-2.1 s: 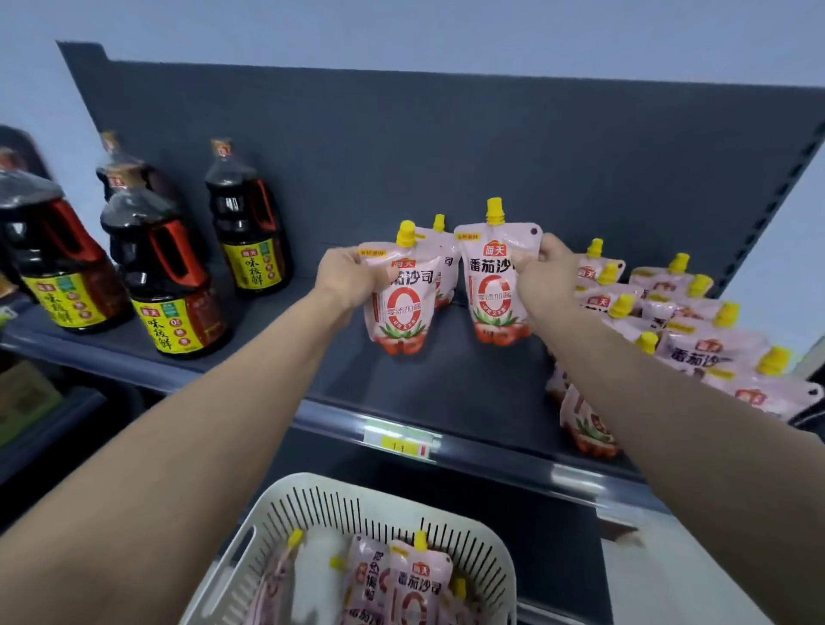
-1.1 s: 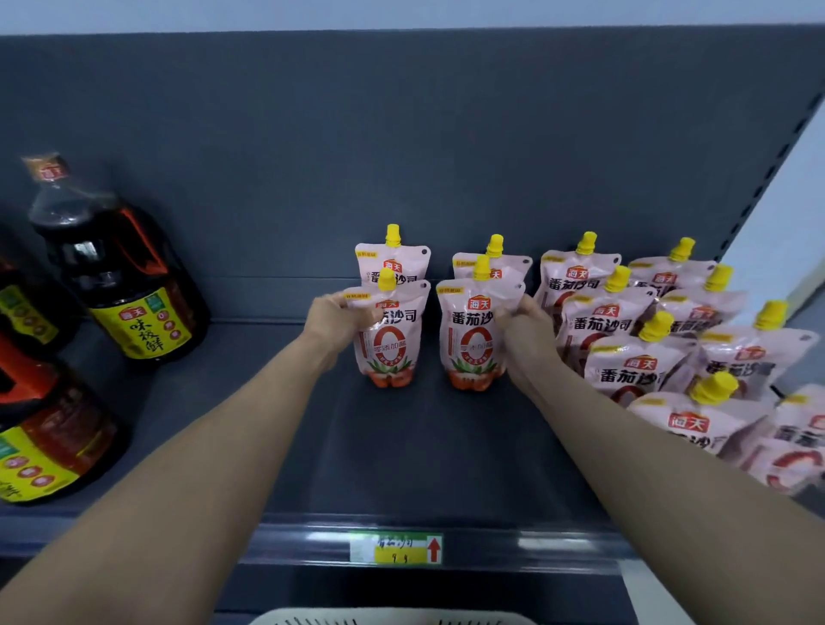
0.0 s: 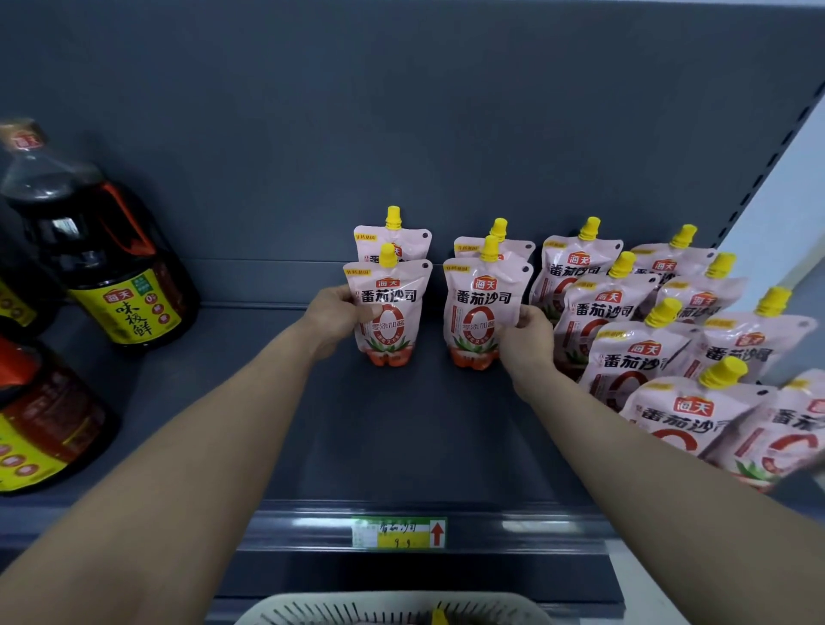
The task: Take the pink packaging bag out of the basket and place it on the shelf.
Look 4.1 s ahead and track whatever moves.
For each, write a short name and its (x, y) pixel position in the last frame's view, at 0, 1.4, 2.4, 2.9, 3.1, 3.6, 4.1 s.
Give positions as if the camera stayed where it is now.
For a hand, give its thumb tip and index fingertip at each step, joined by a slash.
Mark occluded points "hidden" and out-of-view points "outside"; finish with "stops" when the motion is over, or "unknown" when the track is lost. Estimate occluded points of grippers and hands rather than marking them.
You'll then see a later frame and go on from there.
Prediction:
pink ketchup pouch: (388, 311) (384, 276) stops
pink ketchup pouch: (481, 309) (478, 280) stops
pink ketchup pouch: outside outside outside outside outside outside (352, 617)
pink ketchup pouch: outside outside outside outside outside outside (496, 534)
left hand: (378, 313)/(380, 300) (401, 616)/(400, 587) outside outside unknown
right hand: (505, 325)/(508, 309) (444, 611)/(433, 590) outside outside outside outside (564, 517)/(560, 531)

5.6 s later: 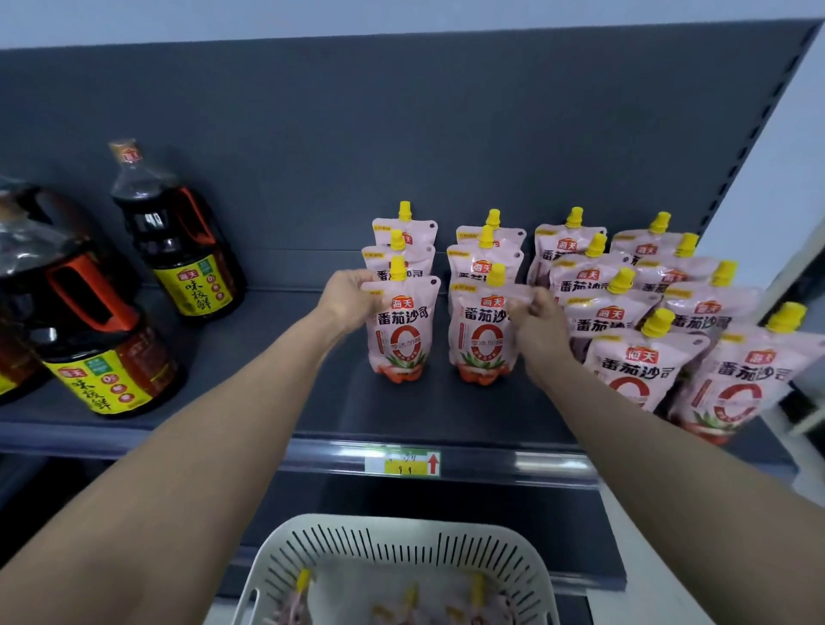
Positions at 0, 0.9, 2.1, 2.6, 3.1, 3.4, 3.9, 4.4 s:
pink ketchup pouch: (401, 327) (402, 324) (404, 287) stops
pink ketchup pouch: (486, 331) (482, 325) (486, 314) stops
pink ketchup pouch: (405, 615) (405, 615) (405, 615) outside outside outside (373, 601) (381, 411)
pink ketchup pouch: (477, 615) (477, 615) (477, 615) outside outside outside (444, 572) (498, 377)
left hand: (389, 304)/(393, 298) (383, 314)/(387, 299) (387, 534)/(386, 519) outside outside outside (362, 597)/(348, 584) (358, 434)/(357, 412)
right hand: (509, 302)/(506, 303) (490, 325)/(490, 309) (424, 530)/(430, 530) outside outside outside/(474, 622) (457, 583)/(453, 601) (541, 401)/(525, 389)

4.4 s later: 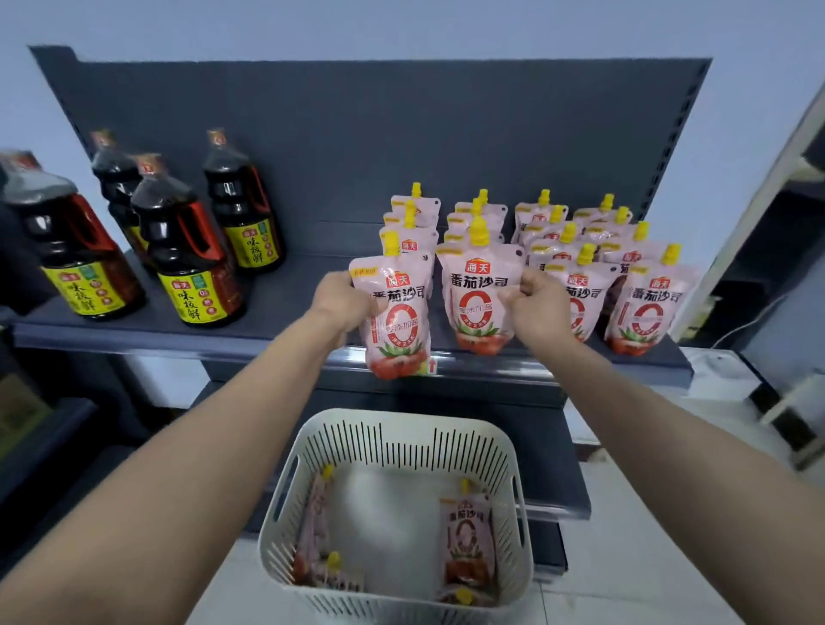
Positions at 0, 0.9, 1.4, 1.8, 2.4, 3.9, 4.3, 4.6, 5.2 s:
pink ketchup pouch: (397, 314) (410, 286) (411, 298) (407, 294) stops
pink ketchup pouch: (480, 298) (479, 294) (476, 299) (473, 299) (472, 296) (461, 303) stops
pink ketchup pouch: (335, 575) hidden hidden hidden hidden (350, 560) (363, 546) (364, 553) (362, 531)
pink ketchup pouch: (468, 539) (468, 539) (468, 539) (468, 539) (468, 539) (460, 538) (462, 537) (456, 536) (444, 535)
left hand: (385, 308)/(386, 293) (402, 273)/(402, 262) (403, 286)/(403, 275) (396, 290)/(399, 279) (383, 294)/(374, 286) (357, 532)/(343, 535) (360, 520)/(362, 509) (359, 510)/(360, 501) (356, 503)/(347, 487)
right hand: (502, 289)/(492, 282) (497, 284)/(494, 281) (492, 295)/(489, 289) (479, 297)/(483, 292) (495, 314)/(505, 308) (452, 513)/(453, 517) (449, 530)/(457, 532) unknown

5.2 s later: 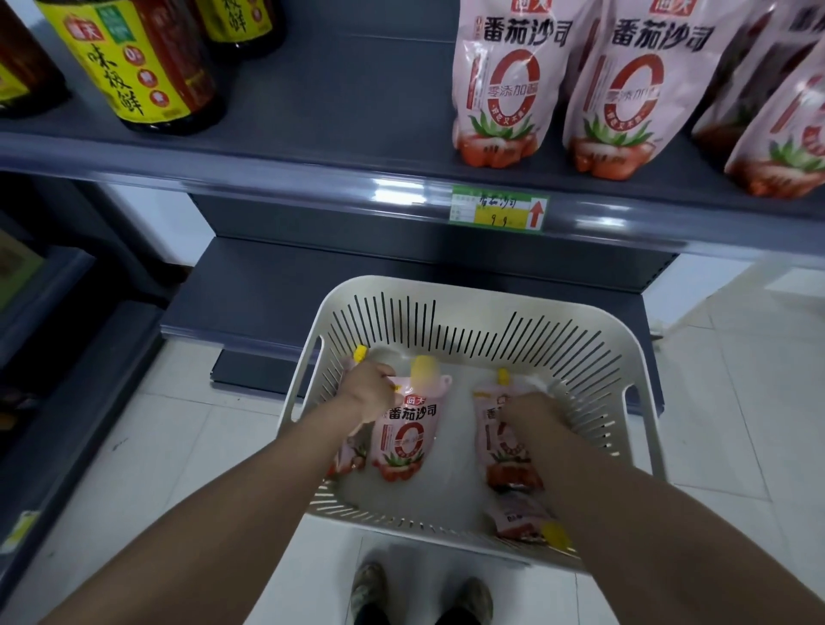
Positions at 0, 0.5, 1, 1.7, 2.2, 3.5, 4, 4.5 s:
pink ketchup pouch: (406, 428) (402, 384) (349, 152) outside (325, 40) (390, 42) (408, 40) (393, 8)
pink ketchup pouch: (507, 438) (488, 403) (447, 121) outside outside outside stops
left hand: (399, 398)/(386, 376) (387, 353)/(388, 359) (247, 24)/outside outside outside outside outside outside
right hand: (498, 411)/(513, 412) (487, 377)/(504, 363) (488, 71)/(467, 38) outside outside outside outside outside

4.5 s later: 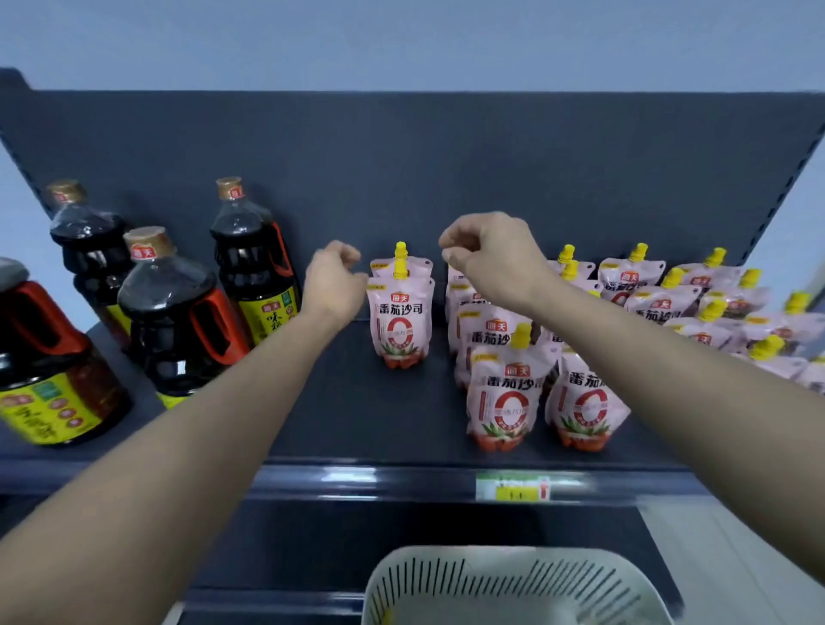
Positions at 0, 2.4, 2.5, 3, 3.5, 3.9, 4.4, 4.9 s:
pink ketchup pouch: hidden outside outside outside (353, 492) (297, 403) (309, 386) (353, 393)
pink ketchup pouch: hidden outside outside outside hidden (354, 429) (350, 384) (384, 376)
left hand: (359, 273)/(354, 255) outside outside (461, 609)/(462, 616) (323, 458)/(327, 437) (288, 385)/(289, 363) (303, 369)/(305, 357) (345, 374)/(349, 356)
right hand: (451, 245)/(441, 245) outside outside (582, 580)/(600, 601) (480, 370)/(528, 401) (415, 305)/(417, 321) (419, 322)/(416, 332) (435, 310)/(428, 301)

